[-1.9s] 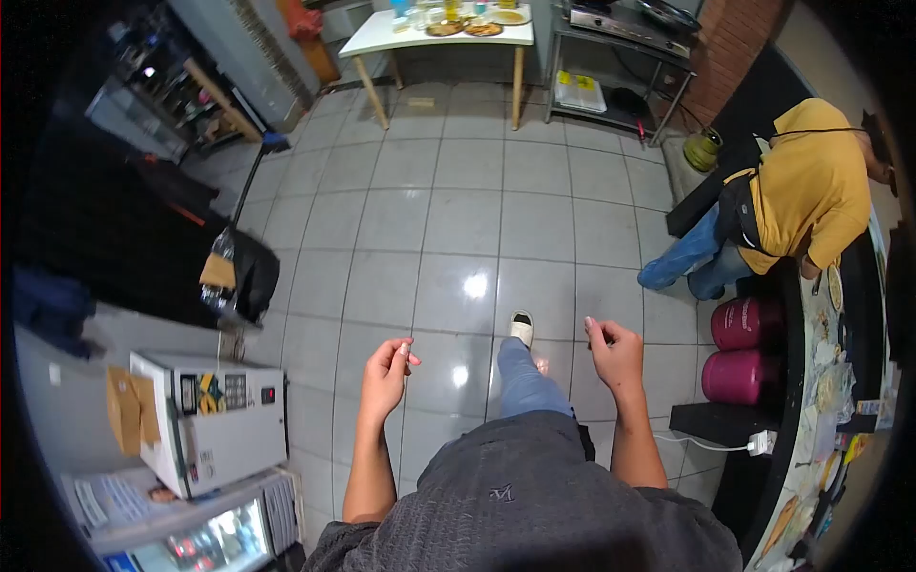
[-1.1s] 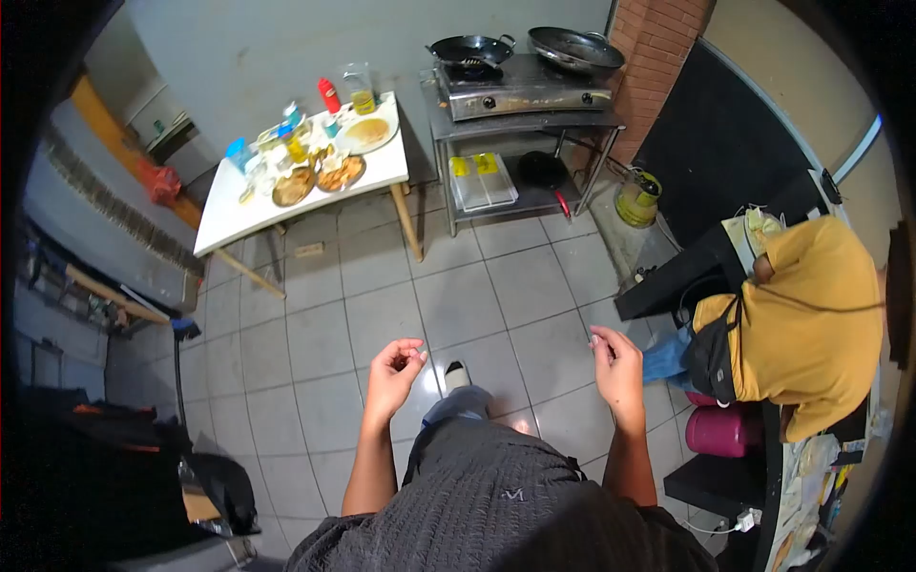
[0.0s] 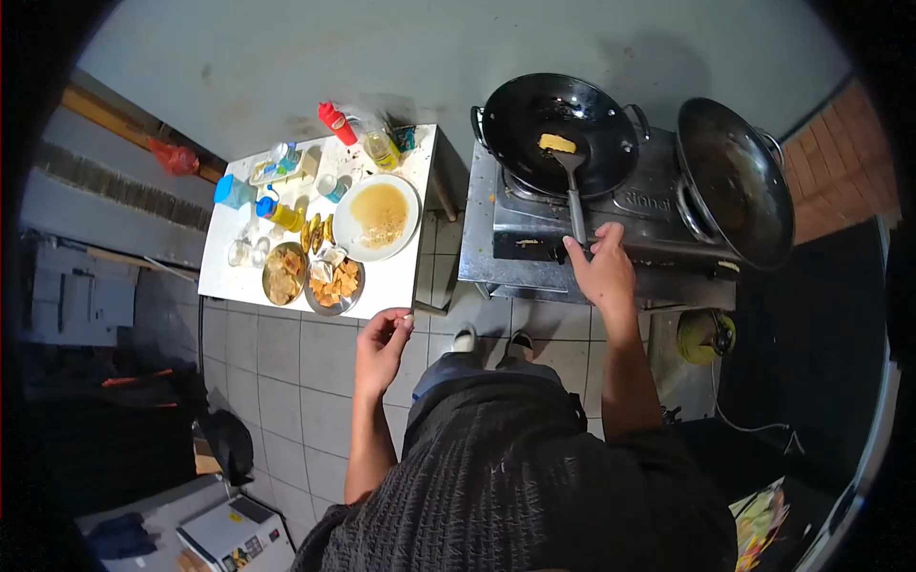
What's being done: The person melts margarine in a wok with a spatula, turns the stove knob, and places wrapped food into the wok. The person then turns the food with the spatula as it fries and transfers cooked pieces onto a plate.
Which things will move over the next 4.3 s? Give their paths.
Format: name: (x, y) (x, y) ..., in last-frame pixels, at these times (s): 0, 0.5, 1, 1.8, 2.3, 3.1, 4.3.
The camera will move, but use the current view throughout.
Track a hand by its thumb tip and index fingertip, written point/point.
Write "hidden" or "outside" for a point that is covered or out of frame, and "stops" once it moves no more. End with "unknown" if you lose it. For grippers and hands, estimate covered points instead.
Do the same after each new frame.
slotted metal spatula: (572, 190) (581, 162) (620, 125) (603, 131) (600, 135) (613, 141) (586, 123)
yellow piece of wrapped food: (557, 143) (553, 136) (539, 119) (552, 137) (553, 147) (551, 148) (537, 152)
left hand: (407, 318)/(407, 311) (415, 223)/(417, 218) (394, 191)/(397, 190) (429, 198)/(432, 196) (383, 206)/(386, 209) (397, 197)/(399, 200) (438, 189)/(441, 192)
right hand: (573, 242)/(604, 232) (584, 197)/(595, 189) (621, 114)/(631, 132) (626, 119)/(632, 133) (616, 112)/(626, 131) (631, 116)/(633, 126) (588, 96)/(594, 107)

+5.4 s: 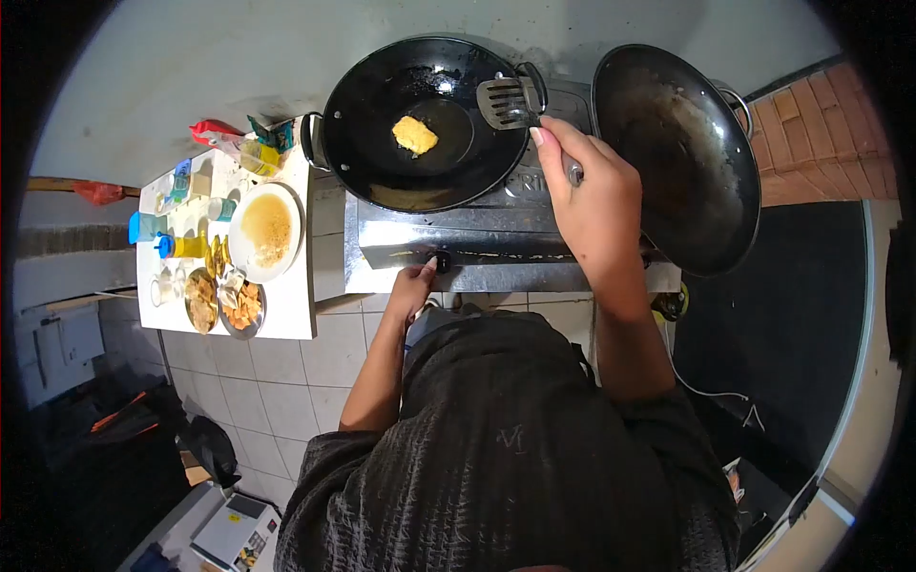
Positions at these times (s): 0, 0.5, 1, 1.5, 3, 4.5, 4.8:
slotted metal spatula: (537, 123) (463, 140) (463, 140) (444, 181) (396, 121) (421, 94) (427, 103)
yellow piece of wrapped food: (415, 136) (408, 135) (409, 125) (400, 132) (372, 123) (357, 136) (368, 141)
left hand: (436, 260)/(437, 277) (366, 268)/(386, 282) (321, 266)/(342, 274) (268, 210)/(287, 217) (239, 229)/(255, 231) (240, 193)/(250, 193) (236, 196)/(247, 195)
right hand: (541, 136)/(549, 123) (466, 151)/(475, 133) (473, 164)/(478, 144) (468, 241)/(490, 222) (389, 115)/(409, 106) (430, 78)/(449, 86) (444, 76)/(460, 91)

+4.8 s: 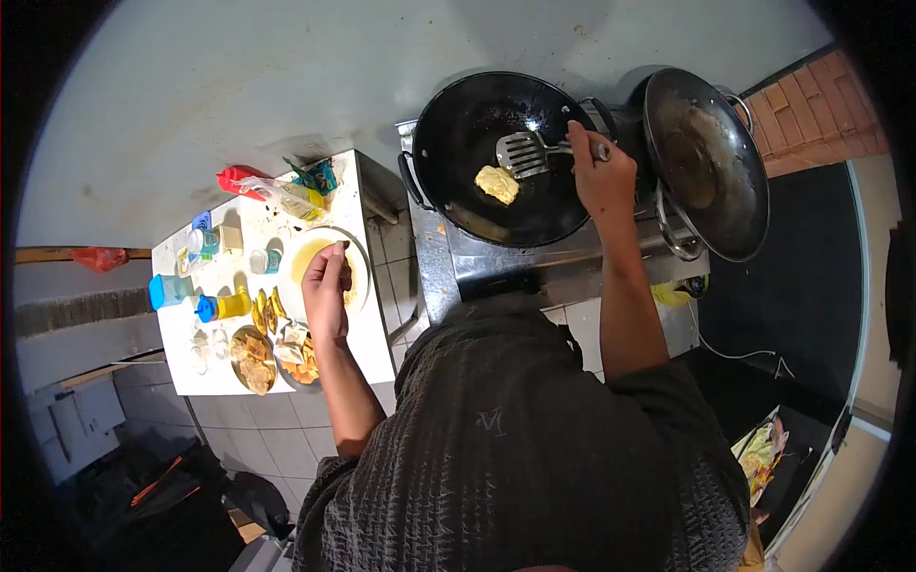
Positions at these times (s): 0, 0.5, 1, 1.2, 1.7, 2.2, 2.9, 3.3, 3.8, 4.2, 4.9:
slotted metal spatula: (552, 149) (555, 156) (550, 151) (561, 157) (559, 142) (547, 162) (545, 153) (539, 138) (572, 141) (569, 135) (576, 142)
yellow piece of wrapped food: (497, 184) (498, 189) (511, 171) (511, 168) (514, 161) (521, 167) (516, 171) (521, 170) (524, 183) stops
left hand: (337, 247)/(347, 245) (329, 250)/(340, 248) (338, 254)/(348, 253) (338, 256)/(350, 254) (349, 256)/(359, 254) (387, 194)/(390, 196) (382, 207)/(386, 210) (377, 213)/(381, 216) (369, 224)/(376, 226) stops
right hand: (573, 127)/(576, 138) (585, 136)/(580, 149) (574, 137)/(569, 148) (576, 141)/(572, 150) (576, 131)/(573, 139) (564, 147)/(565, 160) (560, 151)/(560, 152) (546, 139)/(549, 134) (586, 112)/(593, 127) (583, 104)/(586, 122) (587, 102)/(588, 123)

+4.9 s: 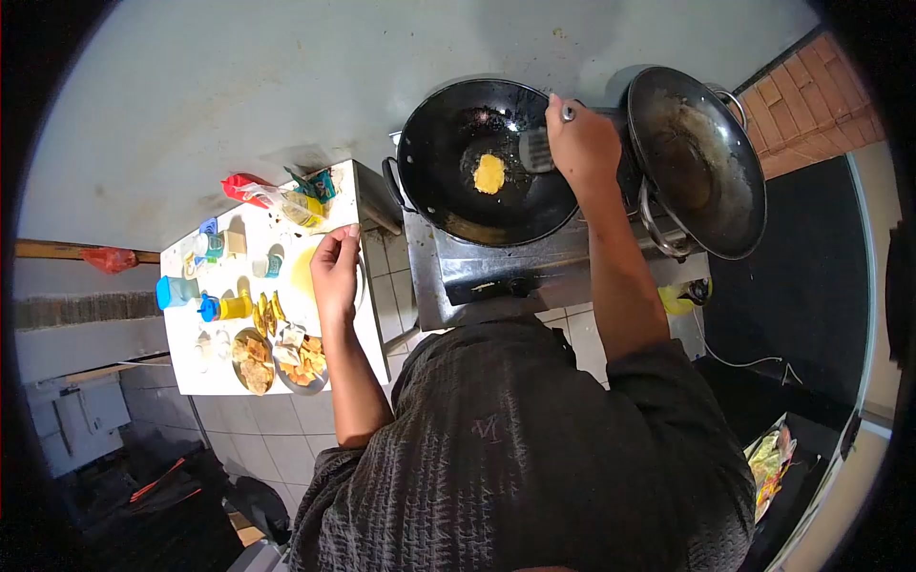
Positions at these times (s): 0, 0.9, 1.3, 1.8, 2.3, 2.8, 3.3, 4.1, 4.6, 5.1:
left hand: (353, 230)/(359, 233) (355, 229)/(362, 231) (357, 229)/(363, 231) (358, 231)/(364, 235) (363, 232)/(368, 236) (363, 232)/(368, 234) (360, 235)/(365, 238) (357, 238)/(363, 240) (359, 239)/(365, 242) (380, 246)/(385, 249)
right hand: (555, 98)/(561, 120) (547, 93)/(555, 120) (545, 92)/(555, 116) (554, 93)/(561, 116) (548, 92)/(558, 116) (546, 85)/(557, 110) (535, 86)/(555, 111) (543, 89)/(552, 108) (559, 110)/(564, 113) (561, 153)/(561, 144)

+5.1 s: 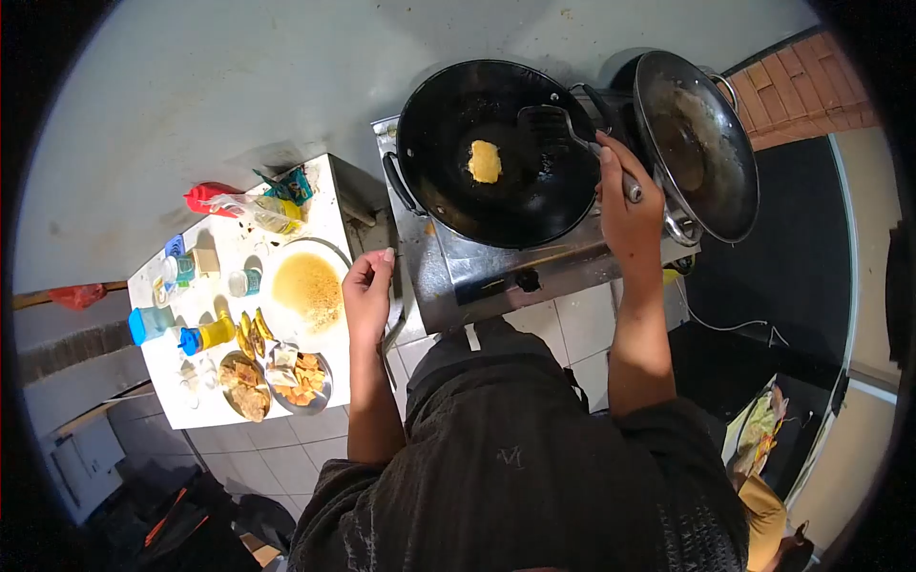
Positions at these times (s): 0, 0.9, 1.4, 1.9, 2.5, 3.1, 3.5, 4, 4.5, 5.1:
slotted metal spatula: (580, 143) (580, 121) (586, 128) (576, 122) (568, 130) (565, 139) (559, 126) (573, 130) (561, 121) (561, 136)
left hand: (387, 256)/(391, 258) (387, 270)/(391, 271) (364, 289)/(369, 291) (360, 274)/(367, 276) (353, 276)/(361, 278) (357, 279)/(362, 279) (358, 283)/(364, 284) (358, 288)/(364, 288) (362, 288)/(367, 288) (365, 289)/(371, 288)
right hand: (606, 154)/(601, 142) (609, 94)/(597, 113) (600, 90)/(594, 110) (597, 89)/(590, 114) (592, 90)/(585, 115) (586, 90)/(582, 115) (587, 83)/(582, 106) stops

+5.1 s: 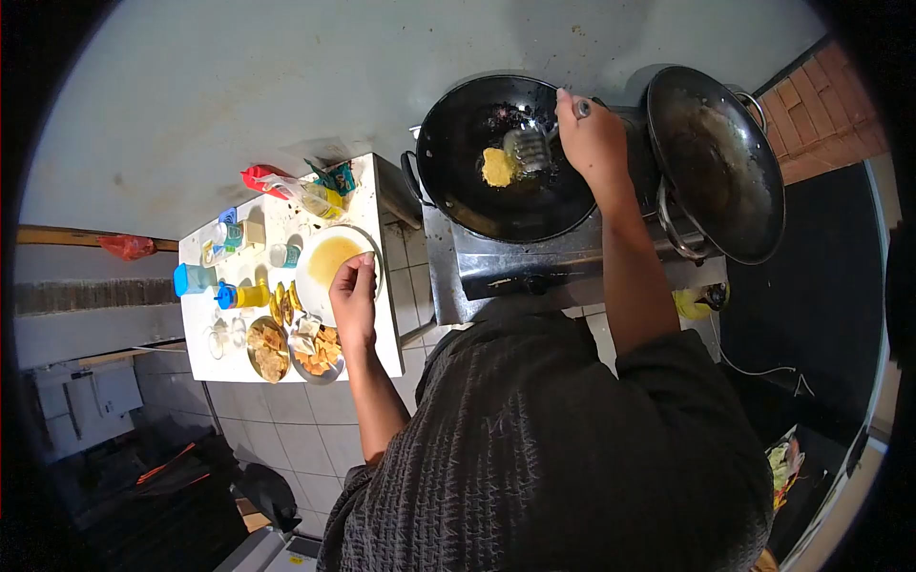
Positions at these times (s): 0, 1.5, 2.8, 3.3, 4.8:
left hand: (368, 258)/(374, 259) (361, 256)/(367, 259) (362, 260)/(368, 262) (363, 265)/(369, 267) (354, 278)/(361, 280)
right hand: (562, 92)/(566, 114) (570, 93)/(572, 116) (558, 108)/(565, 132) (550, 101)/(554, 128) (559, 119)/(565, 122)

